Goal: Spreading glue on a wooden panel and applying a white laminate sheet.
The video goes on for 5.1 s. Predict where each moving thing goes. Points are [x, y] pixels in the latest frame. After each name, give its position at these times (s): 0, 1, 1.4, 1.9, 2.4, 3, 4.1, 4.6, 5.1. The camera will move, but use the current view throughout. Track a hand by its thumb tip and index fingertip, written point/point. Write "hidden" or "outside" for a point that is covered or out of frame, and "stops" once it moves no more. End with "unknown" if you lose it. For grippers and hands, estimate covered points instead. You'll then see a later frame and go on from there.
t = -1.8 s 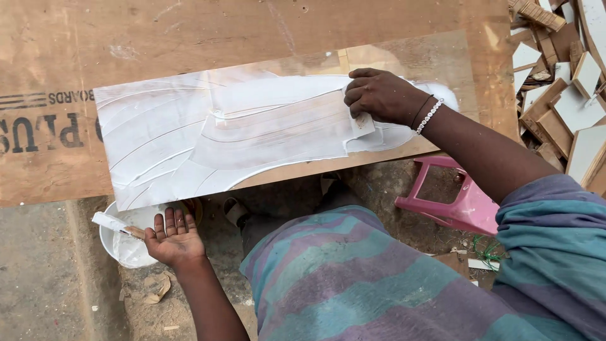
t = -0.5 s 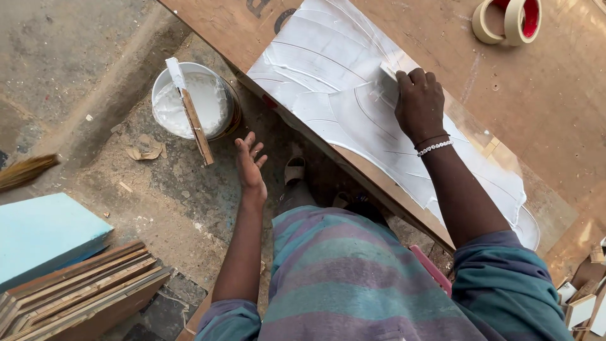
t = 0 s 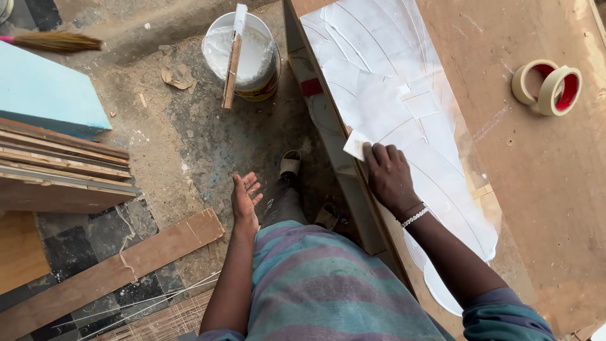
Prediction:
long glue-coated wooden panel: [409, 142] [409, 142] [409, 142] [409, 142] [409, 142] [409, 142] [407, 137] [401, 109] [344, 94]
small white spreader card: [359, 146] [374, 89] [385, 139] [411, 157] [429, 189] [464, 308] [533, 291] [491, 181] [418, 127]
left hand: [232, 177]/[250, 174] [249, 235]/[266, 232] [264, 231]/[278, 229] [304, 230]/[314, 229] [317, 241]/[325, 239] [366, 235]/[368, 228] [354, 126]/[348, 136] [280, 228]/[310, 229] [245, 227]/[284, 199]
right hand: [375, 166]/[367, 145] [377, 113]/[369, 99] [396, 155]/[390, 141] [420, 178]/[413, 165] [446, 204]/[437, 195] [484, 327]/[470, 307] [545, 301]/[539, 283] [493, 187]/[484, 186] unknown

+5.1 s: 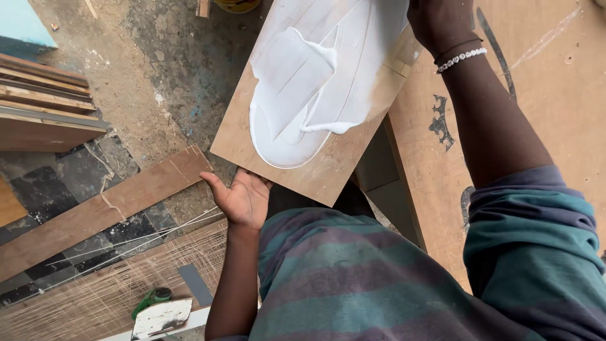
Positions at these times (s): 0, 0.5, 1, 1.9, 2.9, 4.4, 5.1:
long glue-coated wooden panel: [348, 24] [358, 12] [386, 21] [389, 16] [389, 16] outside outside
small white spreader card: [433, 88] [367, 5] [258, 163] outside outside [362, 19] [301, 130]
left hand: [203, 175]/[257, 146] [163, 155]/[220, 125] [157, 137]/[217, 112] [173, 126]/[207, 119] [184, 131]/[216, 125] [206, 131]/[242, 120] [204, 132]/[243, 123]

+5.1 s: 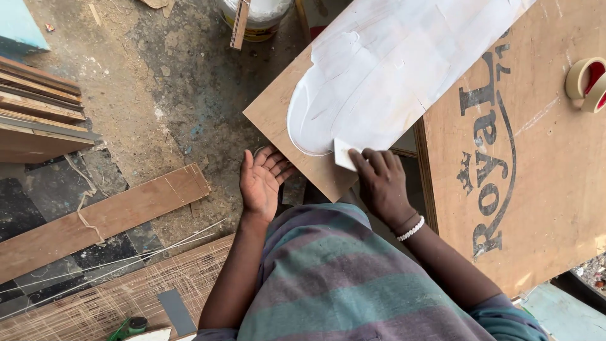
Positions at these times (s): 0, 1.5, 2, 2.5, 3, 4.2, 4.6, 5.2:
long glue-coated wooden panel: [417, 36] [421, 24] [448, 30] [438, 27] outside [419, 58] [436, 5] [413, 66]
small white spreader card: [347, 155] [380, 26] [291, 149] outside [329, 136] outside [348, 146] [366, 120]
left hand: [244, 152]/[279, 143] [281, 164]/[314, 161] [275, 161]/[309, 163] [261, 164]/[302, 168] [261, 153]/[299, 155] [241, 166]/[272, 165] [253, 134]/[293, 140] [245, 145]/[288, 145]
right hand: [363, 167]/[354, 147] [384, 50]/[383, 34] [319, 157]/[308, 132] outside [353, 149]/[346, 128] outside [357, 166]/[355, 140] [367, 138]/[369, 122]

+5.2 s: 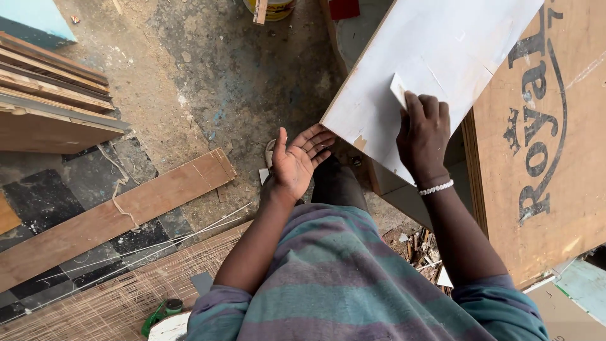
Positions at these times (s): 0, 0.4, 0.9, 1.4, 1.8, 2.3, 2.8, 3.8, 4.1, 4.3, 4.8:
long glue-coated wooden panel: [454, 28] [455, 46] [441, 56] [438, 24] [428, 61] [427, 52] [456, 5] [443, 1] outside [459, 11] outside
small white spreader card: [401, 92] [431, 62] [399, 198] [422, 114] [427, 136] [445, 114] [469, 89] [466, 27] [442, 145] [534, 34] outside
left hand: [278, 128]/[319, 125] [289, 121]/[328, 123] [306, 115]/[341, 121] [316, 116]/[353, 125] [316, 122]/[348, 135] [313, 125]/[341, 133] [293, 124]/[323, 123] [278, 110]/[297, 100] [279, 102]/[296, 91] [273, 103]/[290, 91] [299, 130]/[302, 115]
right hand: [403, 112]/[405, 94] [434, 87]/[433, 75] [413, 204]/[406, 187] [439, 120]/[432, 105] [422, 159]/[430, 139] [450, 140]/[451, 120] [477, 106]/[479, 87] [466, 56]/[470, 30] [461, 154]/[454, 132] [544, 58]/[547, 38] outside

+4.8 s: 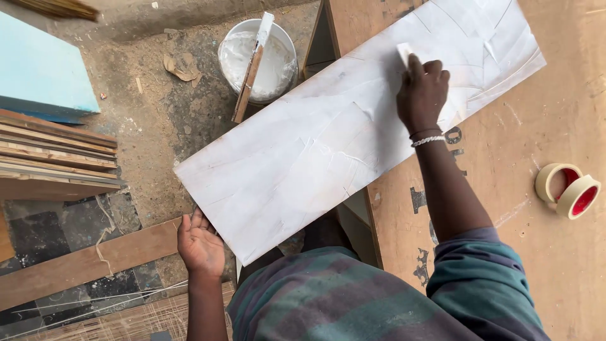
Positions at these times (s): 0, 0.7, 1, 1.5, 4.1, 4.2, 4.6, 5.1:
long glue-coated wooden panel: [365, 118] [362, 121] [366, 123] [361, 119] hidden [398, 89] [393, 90] [372, 111]
small white spreader card: [406, 56] [465, 49] [302, 203] outside [533, 77] [544, 30] [473, 79] [453, 75]
left hand: [182, 215]/[205, 199] [184, 214]/[199, 200] [193, 204]/[203, 193] [189, 199]/[201, 193] unknown
right hand: [409, 79]/[410, 63] [489, 56]/[476, 50] [329, 203]/[318, 179] [515, 7]/outside [546, 88]/[544, 72] [556, 43]/[556, 28] [484, 91]/[482, 73] [482, 57]/[477, 49]

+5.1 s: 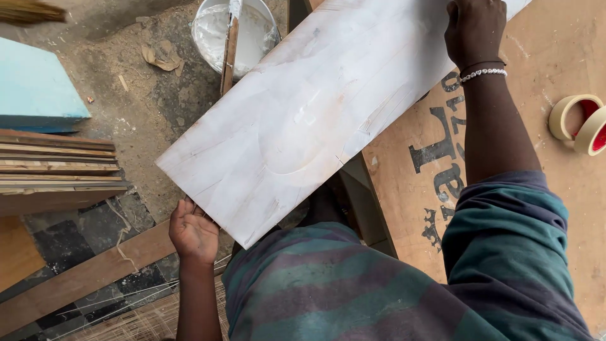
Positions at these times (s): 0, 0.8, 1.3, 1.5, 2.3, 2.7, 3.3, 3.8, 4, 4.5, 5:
long glue-coated wooden panel: [346, 90] [359, 73] [382, 117] [424, 128] [475, 82] [495, 86] [495, 86] [495, 86] [495, 86] hidden hidden
small white spreader card: [425, 40] [384, 39] [317, 297] [413, 339] outside outside [396, 21] outside outside hidden hidden
left hand: [178, 201]/[195, 184] [178, 176]/[212, 163] [241, 221]/[273, 214] [305, 267]/[329, 263] [366, 267]/[371, 248] [337, 264]/[348, 247] [210, 33]/[211, 25] [212, 57]/[207, 61] [239, 105]/[240, 117] [193, 88]/[189, 95] outside
right hand: [457, 12]/[451, 4] [392, 51]/[389, 41] [331, 311]/[320, 290] outside outside outside [385, 32]/[398, 22] outside outside outside outside

